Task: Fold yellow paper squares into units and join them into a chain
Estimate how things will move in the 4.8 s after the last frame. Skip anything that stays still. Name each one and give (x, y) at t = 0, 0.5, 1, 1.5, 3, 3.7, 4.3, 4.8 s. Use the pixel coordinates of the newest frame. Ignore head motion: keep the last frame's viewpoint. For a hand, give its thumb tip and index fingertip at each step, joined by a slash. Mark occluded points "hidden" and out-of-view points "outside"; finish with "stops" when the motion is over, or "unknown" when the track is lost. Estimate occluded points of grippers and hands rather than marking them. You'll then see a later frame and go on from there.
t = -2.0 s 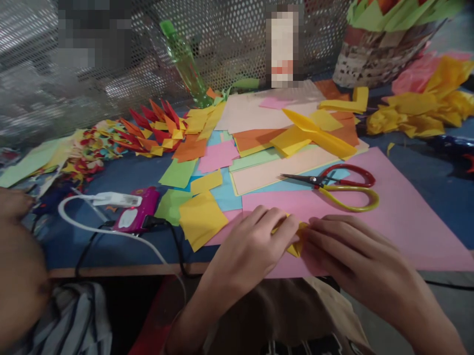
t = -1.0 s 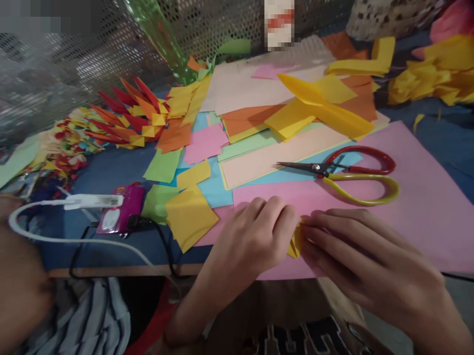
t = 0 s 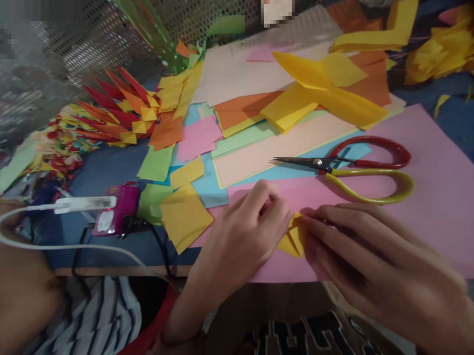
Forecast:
folded yellow paper unit: (293, 237) (293, 236) (296, 239) (281, 248) (278, 249) (280, 246) (280, 245) (270, 241)
left hand: (286, 211)/(280, 218) (288, 213)/(280, 217) (284, 218)/(288, 217) (272, 235)/(273, 219) (274, 227)/(279, 226) (275, 217)/(276, 223) (272, 216)/(276, 221) (267, 210)/(266, 200)
right hand: (318, 246)/(302, 227) (320, 244)/(303, 227) (316, 245)/(303, 230) (296, 258)/(297, 248) (302, 262)/(292, 251) (299, 258)/(299, 257) (302, 256)/(298, 256) (290, 259)/(292, 257)

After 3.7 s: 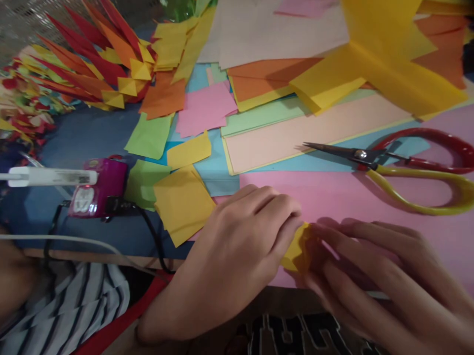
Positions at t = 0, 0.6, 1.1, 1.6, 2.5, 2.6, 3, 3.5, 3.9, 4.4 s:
folded yellow paper unit: (298, 248) (299, 248) (289, 243) (292, 228) (291, 224) (288, 226) (291, 227) (289, 227) (289, 225) (286, 223)
left hand: (298, 216)/(298, 222) (296, 214)/(297, 221) (290, 207)/(293, 194) (277, 233)/(300, 225) (274, 211)/(287, 198) (284, 217)/(288, 205) (277, 215)/(281, 213) (280, 194)/(276, 210) (279, 195)/(275, 211) (270, 211)/(280, 216)
right hand: (316, 262)/(322, 264) (320, 260)/(321, 262) (309, 264)/(314, 263) (310, 256)/(291, 240) (313, 253)/(298, 233) (312, 253)/(295, 234) (312, 256)/(296, 234) (314, 257)/(298, 237) (319, 253)/(297, 236) (308, 252)/(296, 233)

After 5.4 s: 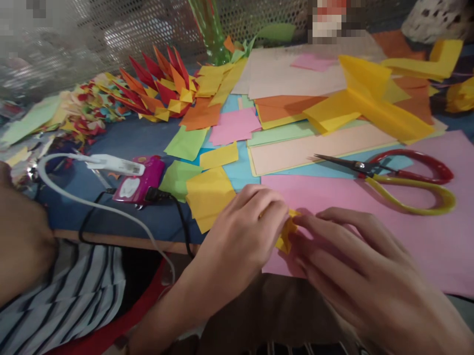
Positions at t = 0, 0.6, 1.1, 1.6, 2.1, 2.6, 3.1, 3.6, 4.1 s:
folded yellow paper unit: (288, 230) (288, 228) (287, 231) (284, 227) (277, 222) (294, 230) (302, 243) (303, 243) (298, 245)
left hand: (283, 220)/(289, 219) (282, 204)/(283, 211) (283, 204)/(283, 209) (269, 218)/(285, 206) (263, 215)/(266, 198) (281, 226)/(287, 220) (283, 247)/(292, 238) (285, 245)/(291, 242) (276, 258)/(286, 241)
right hand: (307, 254)/(291, 240) (315, 252)/(297, 228) (313, 244)/(296, 220) (301, 240)/(292, 215) (299, 223)/(290, 200) (322, 223)/(311, 216) (339, 248)/(314, 235) (327, 257)/(310, 241) unknown

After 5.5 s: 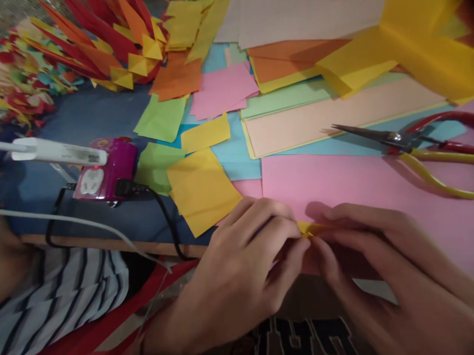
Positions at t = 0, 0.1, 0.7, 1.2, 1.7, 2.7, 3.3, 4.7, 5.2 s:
folded yellow paper unit: (308, 231) (307, 229) (310, 240) (311, 233) (310, 233) (316, 240) (311, 236) outside hidden
left hand: (299, 235)/(299, 240) (296, 231)/(297, 236) (294, 238)/(301, 243) (296, 232)/(298, 237) (299, 233)/(307, 230) (296, 233)/(304, 243) (296, 235)/(295, 252) (252, 229)/(270, 220) unknown
right hand: (327, 245)/(317, 231) (325, 244)/(318, 230) (333, 253)/(324, 236) (329, 248)/(325, 239) (341, 254)/(327, 238) (339, 247)/(331, 239) (334, 255)/(334, 259) unknown

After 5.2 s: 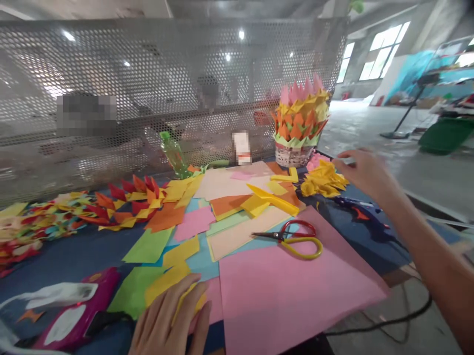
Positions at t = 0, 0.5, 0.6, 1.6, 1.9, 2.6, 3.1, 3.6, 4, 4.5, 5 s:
yellow paper square: (176, 298) (173, 299) (176, 295) (262, 300) (264, 294) (260, 289) (261, 297) (266, 300) (256, 293) (257, 285) (258, 283)
right hand: (339, 153)/(337, 160) (295, 275)/(282, 257) (292, 292)/(276, 276) (304, 328)/(279, 320) (312, 328)/(278, 310) unknown

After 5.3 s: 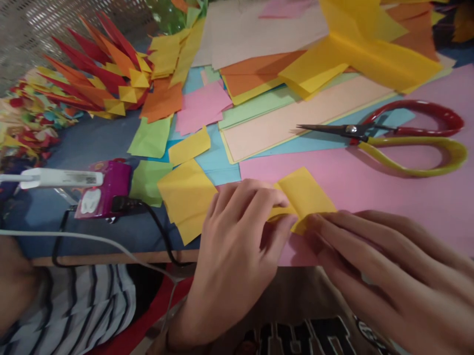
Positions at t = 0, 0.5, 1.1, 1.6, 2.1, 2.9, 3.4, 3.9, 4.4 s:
yellow paper square: (299, 199) (294, 203) (300, 232) (293, 227) (294, 231) (301, 228) (294, 235) (289, 209) (289, 203)
left hand: (284, 211)/(286, 215) (279, 242)/(288, 231) (306, 271)/(281, 221) (282, 213)/(271, 198) (278, 211)/(288, 206) (284, 240)/(289, 224) (286, 264)/(284, 230) (291, 249)/(298, 236) (289, 225)/(284, 223)
right hand: (334, 262)/(315, 256) (344, 254)/(319, 244) (341, 247)/(314, 223) (331, 247)/(304, 235) (323, 239)/(303, 222) (320, 233)/(300, 218) (325, 241)/(299, 216) (335, 243)/(308, 213) (325, 252)/(306, 234)

